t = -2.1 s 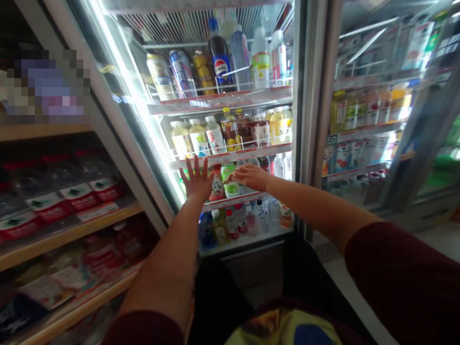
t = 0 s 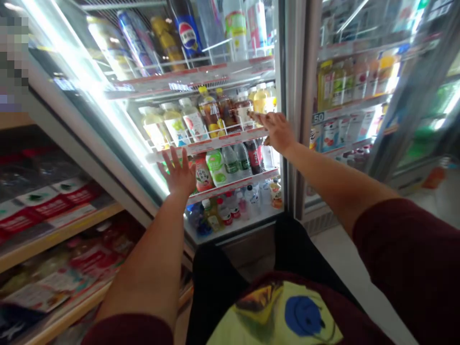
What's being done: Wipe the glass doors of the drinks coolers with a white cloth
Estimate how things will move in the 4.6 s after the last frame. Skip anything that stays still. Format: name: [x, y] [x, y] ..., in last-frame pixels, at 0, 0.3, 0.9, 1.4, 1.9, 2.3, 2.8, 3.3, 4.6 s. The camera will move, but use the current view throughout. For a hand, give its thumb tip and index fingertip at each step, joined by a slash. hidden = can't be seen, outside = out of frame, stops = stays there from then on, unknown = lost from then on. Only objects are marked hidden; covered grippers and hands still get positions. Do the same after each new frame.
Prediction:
crumpled off-white cloth: [260, 118] [259, 145] [239, 146] [200, 152] [194, 148] [183, 152] [164, 140] [153, 128] [180, 146]
left hand: [196, 164]/[183, 149] [195, 164]/[183, 149] [196, 165]/[184, 150] [204, 164]/[198, 151] [195, 162]/[194, 146] [186, 162]/[190, 146] [177, 159]/[181, 137] [178, 150]/[172, 128] [193, 159]/[193, 139]
right hand: [264, 139]/[256, 124] [268, 152]/[255, 144] [244, 163]/[234, 149] [205, 160]/[200, 148] [235, 152]/[226, 132] [241, 165]/[228, 137] [238, 166]/[224, 140] [240, 169]/[224, 141] [249, 165]/[230, 139]

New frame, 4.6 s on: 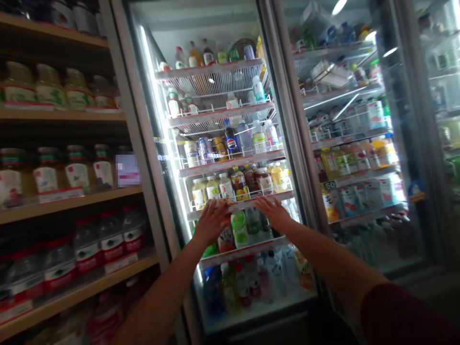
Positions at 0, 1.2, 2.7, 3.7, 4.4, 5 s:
crumpled off-white cloth: [218, 207] [217, 198] [228, 198] [219, 215] [212, 246] [210, 238]
left hand: [226, 218]/[228, 202] [230, 214]/[228, 196] [241, 212]/[238, 196] [234, 231]/[229, 215] [224, 255]/[221, 238] [222, 250]/[219, 233]

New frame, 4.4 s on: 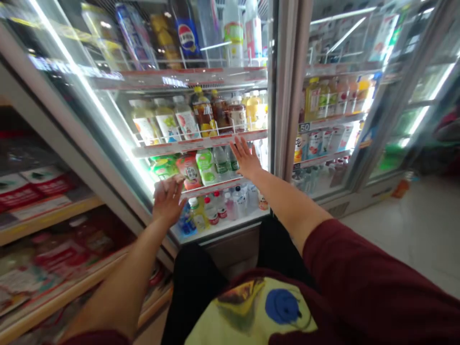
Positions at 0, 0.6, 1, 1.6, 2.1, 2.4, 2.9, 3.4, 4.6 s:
crumpled off-white cloth: [170, 185] [165, 177] [174, 177] [187, 163] [212, 144] [205, 129] [221, 123] [230, 142] [263, 130]
left hand: [185, 193]/[180, 178] [182, 189]/[177, 173] [189, 188]/[183, 169] [199, 180]/[196, 163] [209, 158]/[202, 141] [188, 163]/[170, 145] [190, 168]/[171, 148] stops
right hand: [239, 170]/[231, 142] [240, 170]/[231, 143] [239, 169]/[231, 144] [238, 169]/[231, 147] [210, 151]/[199, 141] [215, 132]/[206, 125] [228, 128]/[218, 116] [225, 146]/[219, 140] [257, 137]/[253, 130]

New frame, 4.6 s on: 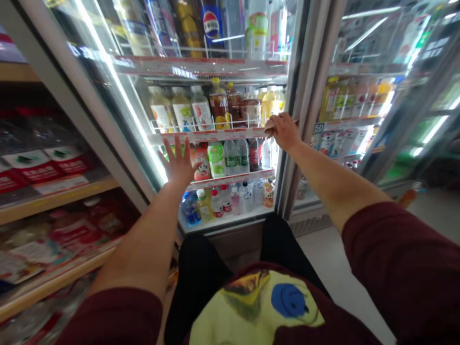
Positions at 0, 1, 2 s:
crumpled off-white cloth: [277, 127] [233, 146] [207, 136]
right hand: [272, 133]/[268, 126] [236, 149]/[228, 142] [212, 134]/[201, 129]

